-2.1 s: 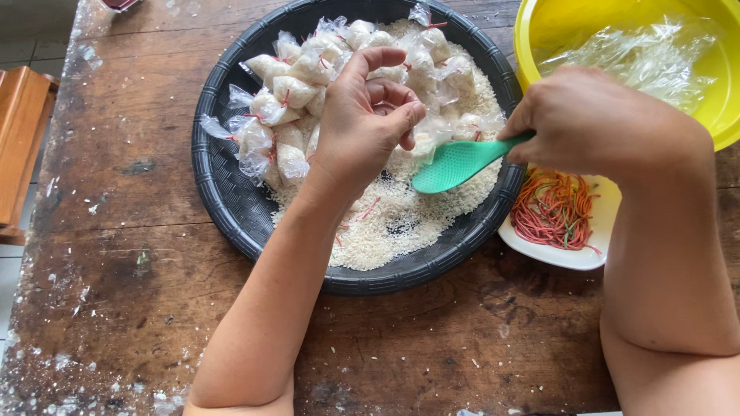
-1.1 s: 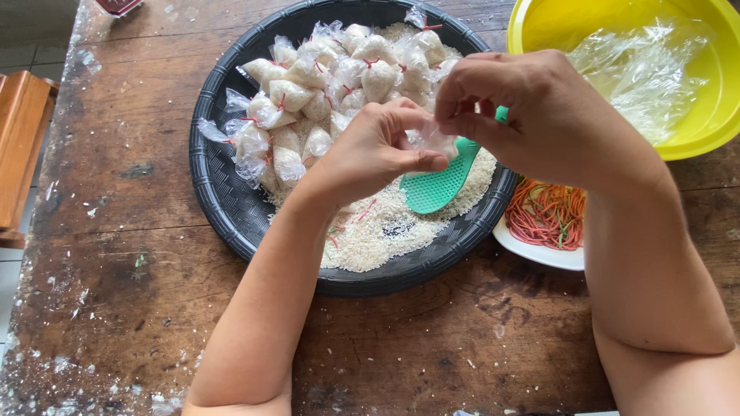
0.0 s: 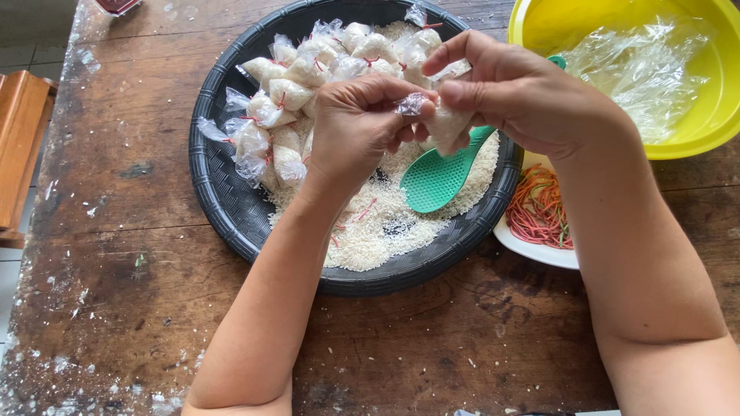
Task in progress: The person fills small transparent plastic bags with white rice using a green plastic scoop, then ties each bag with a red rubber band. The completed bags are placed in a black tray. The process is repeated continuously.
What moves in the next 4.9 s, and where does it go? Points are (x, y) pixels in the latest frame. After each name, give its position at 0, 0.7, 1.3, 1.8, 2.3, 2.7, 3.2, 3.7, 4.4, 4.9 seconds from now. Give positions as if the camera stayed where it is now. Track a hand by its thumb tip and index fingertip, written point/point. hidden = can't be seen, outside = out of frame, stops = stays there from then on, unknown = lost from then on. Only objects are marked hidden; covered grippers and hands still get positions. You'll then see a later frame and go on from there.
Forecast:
small clear bag of rice: (445, 122) (431, 118) (442, 118) (422, 113) (420, 113) (431, 130) (418, 110) (405, 44) (405, 86) (408, 65)
red rubber band: (367, 210) (367, 210) (367, 210) (371, 210) (388, 177) (465, 87) (425, 98) (393, 85) (397, 92) (422, 80)
left hand: (423, 104)/(426, 101) (421, 94)/(422, 92) (416, 102)/(423, 97) (407, 95)/(407, 91) (403, 97)/(406, 92) (419, 109)/(422, 119) (397, 92)/(400, 100) (361, 59)/(372, 65) (388, 75)/(391, 81) (364, 67)/(379, 67)
right hand: (442, 88)/(424, 65) (436, 105)/(435, 68) (431, 97)/(427, 60) (372, 212)/(372, 203) (405, 182)/(397, 184) (474, 91)/(476, 91) (441, 101)/(446, 102) (399, 102)/(408, 104) (408, 112)/(426, 119) (414, 90)/(414, 85)

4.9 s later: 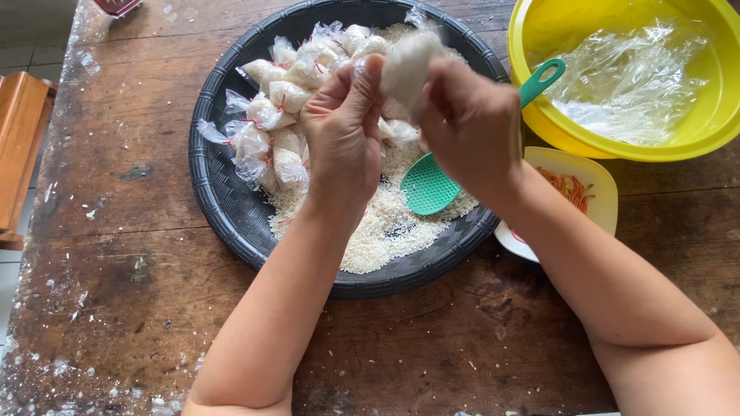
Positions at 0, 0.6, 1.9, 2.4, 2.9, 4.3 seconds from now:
small clear bag of rice: (407, 67) (457, 107) (442, 116) (444, 133) (443, 122) (436, 110)
red rubber band: (421, 83) (454, 67) (444, 92) (447, 89) (444, 77) (436, 75)
left hand: (363, 70)/(378, 69) (440, 77)/(445, 74) (429, 90)/(429, 79) (449, 106)/(451, 92) (432, 89)/(438, 77) (425, 72)/(433, 68)
right hand: (413, 92)/(414, 88) (468, 61)/(467, 46) (450, 94)/(461, 44) (455, 81)/(485, 32) (450, 87)/(449, 80) (441, 87)/(452, 83)

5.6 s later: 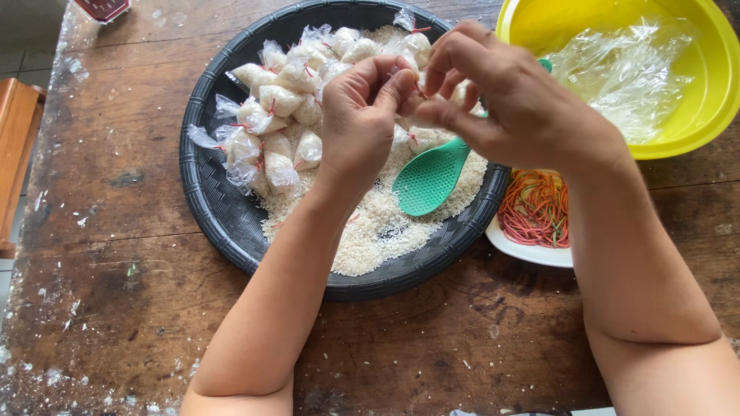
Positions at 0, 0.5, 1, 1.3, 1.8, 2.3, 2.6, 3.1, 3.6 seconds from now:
small clear bag of rice: (414, 106) (429, 108) (445, 109) (445, 109) (445, 109) hidden hidden hidden hidden
empty clear plastic bag: hidden hidden hidden (581, 87) (580, 68) (476, 124) (462, 103) (434, 100) (440, 97)
empty clear plastic bag: hidden hidden hidden hidden (587, 62) (467, 38) (580, 72) (645, 81) (645, 81)
left hand: (411, 74)/(419, 73) (363, 37)/(360, 20) (399, 64)/(398, 53) (401, 68)/(400, 55) (426, 85)/(426, 75) (457, 144)/(459, 131) (443, 125)/(445, 117) (455, 117)/(405, 76) (423, 88)/(427, 102)
right hand: (426, 121)/(441, 87) (428, 95)/(438, 70) (589, 52)/(580, 38) (596, 91)/(563, 85) (586, 32)/(583, 15) (495, 54)/(489, 41) (589, 47)/(587, 37) (452, 89)/(457, 92) (454, 84)/(463, 90)

